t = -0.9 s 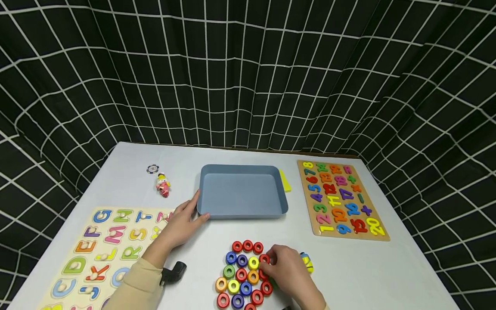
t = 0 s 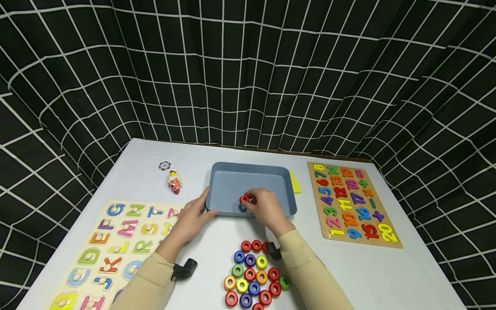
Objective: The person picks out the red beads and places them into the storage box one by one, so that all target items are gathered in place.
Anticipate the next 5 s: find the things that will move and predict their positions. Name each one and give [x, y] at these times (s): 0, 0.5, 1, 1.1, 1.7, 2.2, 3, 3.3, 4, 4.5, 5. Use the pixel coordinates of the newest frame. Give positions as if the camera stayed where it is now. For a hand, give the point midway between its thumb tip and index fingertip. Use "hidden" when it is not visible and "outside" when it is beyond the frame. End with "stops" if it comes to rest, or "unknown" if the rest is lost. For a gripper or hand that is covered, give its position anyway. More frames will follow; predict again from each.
red ring bead: [265, 247] [265, 247] [265, 247] [265, 247] [268, 244] [253, 204] [248, 203] stops
red ring bead: [257, 245] [257, 245] [257, 245] [257, 245] [257, 245] [257, 245] [257, 245] [257, 245] [255, 243] [263, 197] [255, 192]
right hand: [248, 201] [248, 198] [265, 229] [269, 241] [273, 246] [258, 206] [265, 204] [265, 227] [260, 246] [267, 200] [265, 192]

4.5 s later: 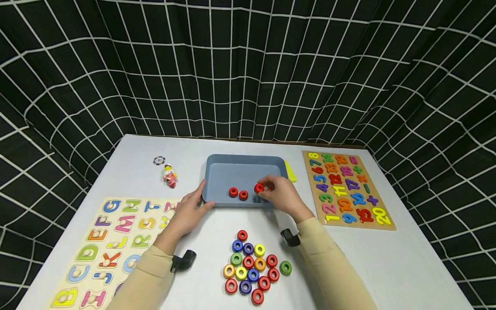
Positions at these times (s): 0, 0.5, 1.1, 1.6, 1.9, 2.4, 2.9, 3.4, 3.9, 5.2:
red ring bead: [243, 235] [243, 235] [243, 235] [243, 235] [242, 235] [258, 199] [255, 194] stops
red ring bead: [272, 260] [272, 260] [272, 260] [272, 260] [272, 260] [272, 260] [272, 260] [272, 260] [272, 260] [272, 192]
right hand: [263, 191] [260, 183] [251, 207] [248, 231] [245, 236] [261, 201] [261, 190] [268, 193] [278, 244] [277, 195]

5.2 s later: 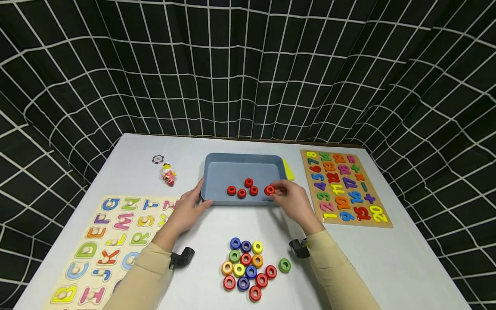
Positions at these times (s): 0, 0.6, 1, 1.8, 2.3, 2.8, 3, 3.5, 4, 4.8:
red ring bead: [270, 272] [270, 272] [270, 272] [271, 271] [272, 249] [270, 189] [264, 198] stops
red ring bead: [261, 280] [261, 280] [261, 280] [261, 280] [261, 280] [261, 280] [261, 280] [261, 280] [261, 280] [263, 229]
right hand: [275, 193] [275, 182] [277, 190] [274, 273] [276, 249] [273, 191] [273, 191] [273, 202] [268, 279] [268, 231]

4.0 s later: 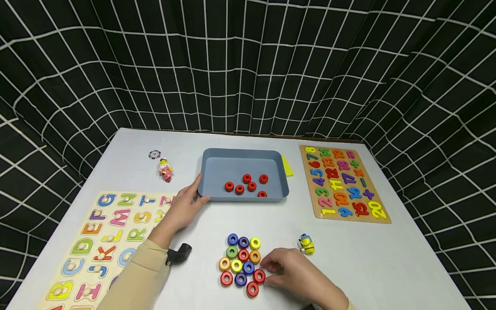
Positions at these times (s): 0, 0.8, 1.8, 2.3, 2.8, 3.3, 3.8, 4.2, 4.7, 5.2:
red ring bead: [259, 276] [261, 227] [264, 186] stops
red ring bead: [253, 289] [253, 289] [253, 289] [253, 289] [253, 289] [255, 285] [275, 184] [258, 168] stops
right hand: [266, 276] [265, 228] [274, 184] [263, 253] [254, 294] [256, 287] [277, 187] [261, 168] [264, 168] [266, 190]

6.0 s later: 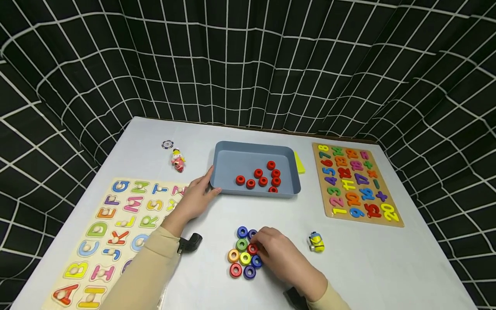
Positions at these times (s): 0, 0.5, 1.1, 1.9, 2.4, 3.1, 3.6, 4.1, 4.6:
red ring bead: [253, 249] [252, 249] [253, 237] [231, 153] stops
red ring bead: [236, 270] [236, 270] [236, 270] [236, 270] [236, 270] [236, 270] [234, 271] [258, 210] [246, 164]
right hand: [258, 248] [256, 251] [257, 239] [248, 163] [249, 165] [243, 248] [235, 275] [258, 213] [248, 167]

